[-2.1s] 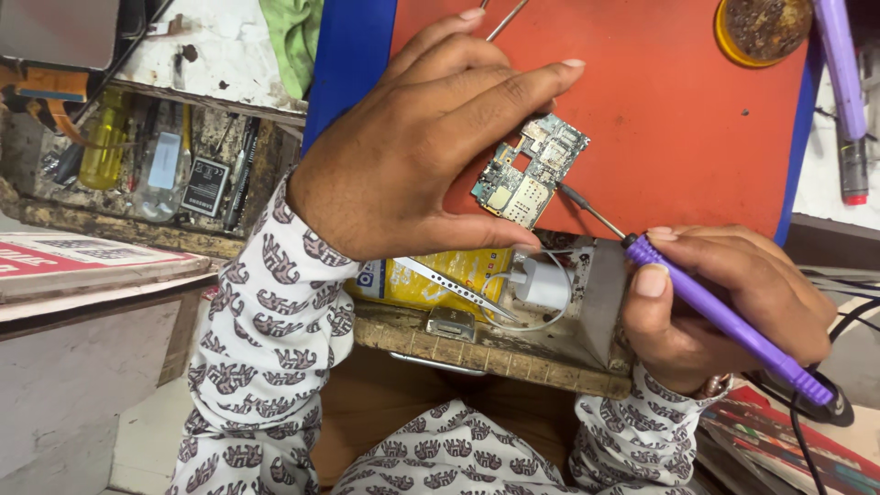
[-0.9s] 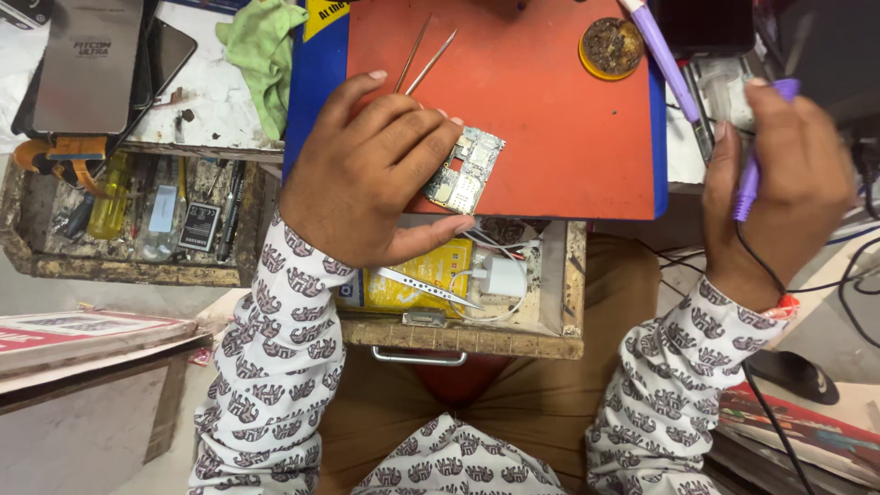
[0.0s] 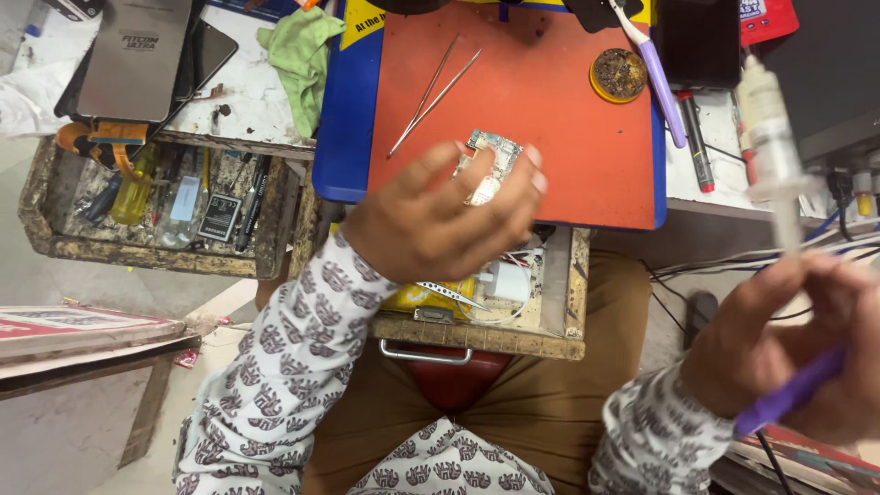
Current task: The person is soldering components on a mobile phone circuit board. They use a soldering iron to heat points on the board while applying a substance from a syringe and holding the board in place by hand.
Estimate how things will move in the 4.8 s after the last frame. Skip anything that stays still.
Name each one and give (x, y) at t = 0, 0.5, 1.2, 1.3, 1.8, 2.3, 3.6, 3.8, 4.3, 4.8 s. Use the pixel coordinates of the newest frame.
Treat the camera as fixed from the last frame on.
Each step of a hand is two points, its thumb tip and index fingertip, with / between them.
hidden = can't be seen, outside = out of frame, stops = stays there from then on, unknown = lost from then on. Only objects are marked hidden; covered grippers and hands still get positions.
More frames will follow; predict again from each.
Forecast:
purple soldering iron: (797, 388) (733, 322) (644, 235) (629, 245) (646, 243) (644, 244) stops
clear plastic syringe: (770, 144) (484, 274) (383, 108) (385, 113) (403, 112) (410, 112) stops
left hand: (512, 232)/(528, 176) (498, 229)/(503, 227) (254, 67)/(378, 130) (246, 68)/(374, 129) (266, 69)/(390, 120) (272, 65)/(396, 121) (276, 71)/(404, 134) (277, 71)/(404, 135) (274, 71)/(403, 138) (270, 74)/(401, 136)
right hand: (802, 265)/(858, 285) (685, 349)/(711, 301) (636, 223)/(657, 191) (620, 237)/(642, 210) (618, 229)/(630, 203) (609, 227)/(619, 202) stops

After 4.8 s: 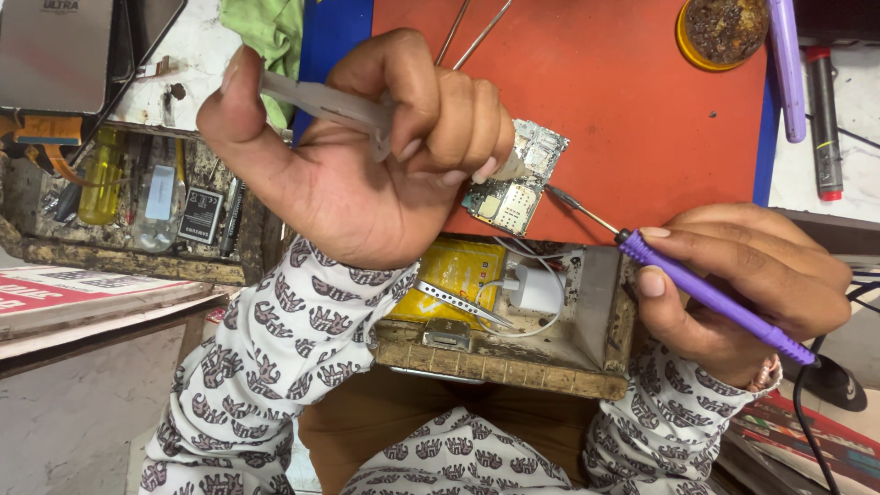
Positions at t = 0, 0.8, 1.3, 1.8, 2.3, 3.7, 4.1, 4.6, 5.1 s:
purple soldering iron: (686, 282) (685, 280) (689, 284) (688, 283) (685, 285) (693, 269) (690, 269) (710, 268) (730, 298)
clear plastic syringe: (401, 127) (403, 122) (403, 123) (404, 123) (397, 118) (366, 76) (416, 57) stops
left hand: (208, 75)/(383, 155) (214, 61)/(387, 139) (209, 63)/(384, 150) (212, 65)/(384, 152) (203, 60)/(374, 133) (315, 24)/outside (414, 86)/(433, 35) (520, 253)/(554, 120) (529, 278)/(545, 114)
right hand: (641, 256)/(660, 228) (635, 255)/(659, 226) (643, 259)/(663, 230) (639, 261)/(661, 232) (637, 259)/(659, 231) (661, 255)/(674, 216) (653, 258)/(672, 215) (673, 241)/(711, 218) (681, 260)/(717, 241)

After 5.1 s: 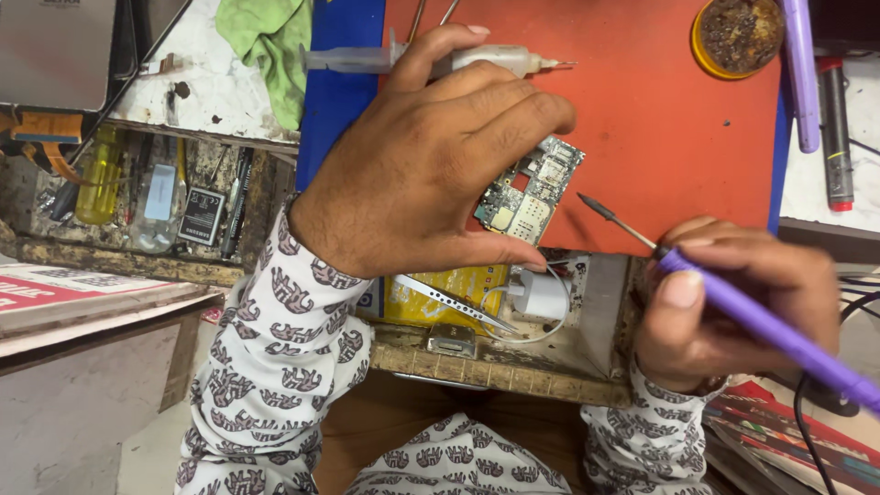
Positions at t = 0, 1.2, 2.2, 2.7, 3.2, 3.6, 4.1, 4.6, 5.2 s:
phone circuit board: (529, 191) (532, 199) (532, 201) (528, 201) (528, 201) (538, 201) stops
purple soldering iron: (736, 305) (720, 304) (689, 346) (631, 353) (636, 352) (654, 352) (736, 318) (733, 329) (687, 356)
left hand: (537, 282)/(557, 119) (531, 265)/(548, 148) (529, 273)/(547, 152) (533, 274)/(551, 151) (531, 277)/(550, 151) (540, 275)/(544, 146) (538, 270)/(542, 145) (540, 273)/(543, 146) (542, 279)/(543, 148)
right hand: (687, 267)/(723, 249) (660, 248)/(678, 240) (625, 276)/(646, 248) (581, 279)/(605, 272) (586, 276)/(611, 274) (609, 276)/(633, 267) (658, 311)/(677, 255) (653, 282)/(662, 254) (629, 266)/(644, 258)

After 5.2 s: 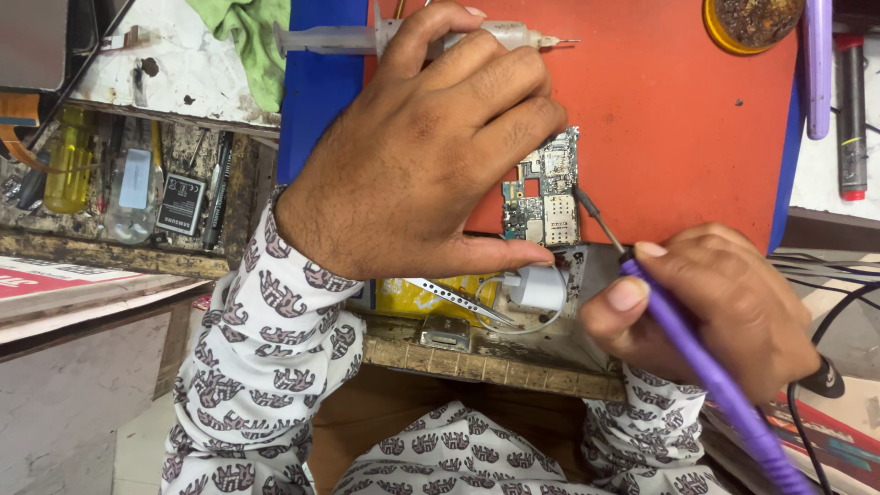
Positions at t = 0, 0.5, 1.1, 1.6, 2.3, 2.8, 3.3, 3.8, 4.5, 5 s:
purple soldering iron: (694, 352) (647, 353) (662, 351) (646, 351) (639, 352) (627, 354) (638, 356) (636, 358) (764, 309) (732, 322)
left hand: (542, 268)/(548, 126) (544, 265)/(549, 128) (543, 267)/(548, 125) (543, 266)/(558, 123) (539, 265)/(556, 125) (540, 265)/(554, 122) (541, 265)/(554, 123) (536, 265)/(554, 125) (502, 240)/(581, 118) (505, 235)/(590, 102)
right hand: (635, 255)/(653, 247) (609, 265)/(629, 267) (624, 263)/(648, 260) (606, 265)/(630, 270) (609, 267)/(628, 266) (596, 266)/(613, 268) (598, 267)/(620, 269) (591, 268)/(615, 270) (716, 276)/(753, 243) (664, 263)/(683, 244)

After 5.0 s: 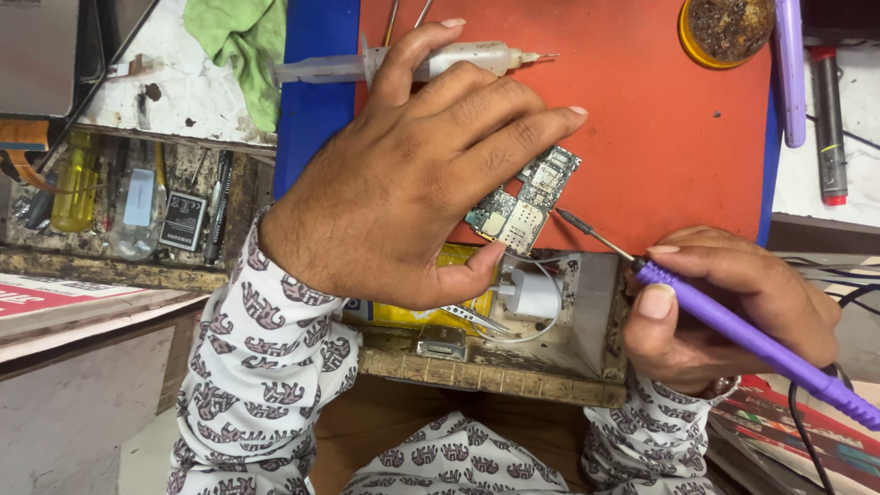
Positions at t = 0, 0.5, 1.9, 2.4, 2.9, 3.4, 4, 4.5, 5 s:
phone circuit board: (525, 198) (527, 198) (533, 199) (530, 201) (531, 209) (495, 304) (520, 329) (532, 255) (505, 204)
purple soldering iron: (722, 322) (719, 317) (716, 320) (713, 322) (698, 342) (609, 379) (596, 381) (619, 317) (619, 294)
left hand: (500, 243)/(574, 115) (502, 244)/(570, 122) (483, 232)/(567, 130) (481, 232)/(558, 133) (486, 241)/(564, 145) (479, 341)/(513, 264) (517, 364)/(517, 317) (524, 293)/(523, 242) (495, 248)/(486, 190)
right hand: (654, 266)/(673, 248) (647, 262)/(671, 251) (647, 276)/(685, 240) (636, 278)/(659, 242) (633, 274)/(659, 256) (564, 347)/(577, 336) (571, 363)/(575, 354) (587, 299)/(595, 290) (577, 258)/(590, 249)

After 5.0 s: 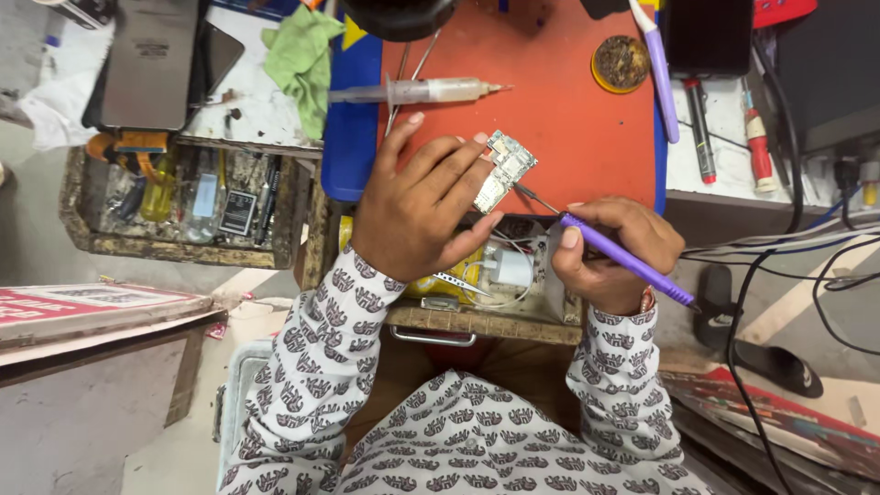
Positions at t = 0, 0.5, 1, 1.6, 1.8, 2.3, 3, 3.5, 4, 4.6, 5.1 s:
phone circuit board: (502, 170) (503, 157) stops
purple soldering iron: (609, 247) (623, 247) (620, 253) (621, 250) (618, 253) (622, 248) (629, 250) stops
left hand: (494, 212)/(485, 157) (494, 205)/(482, 144) (498, 202)/(485, 140) (496, 201)/(486, 138) (496, 201)/(485, 137) (497, 201)/(486, 138) (480, 197)/(493, 138) stops
right hand: (569, 217)/(581, 209) (578, 213)/(592, 199) stops

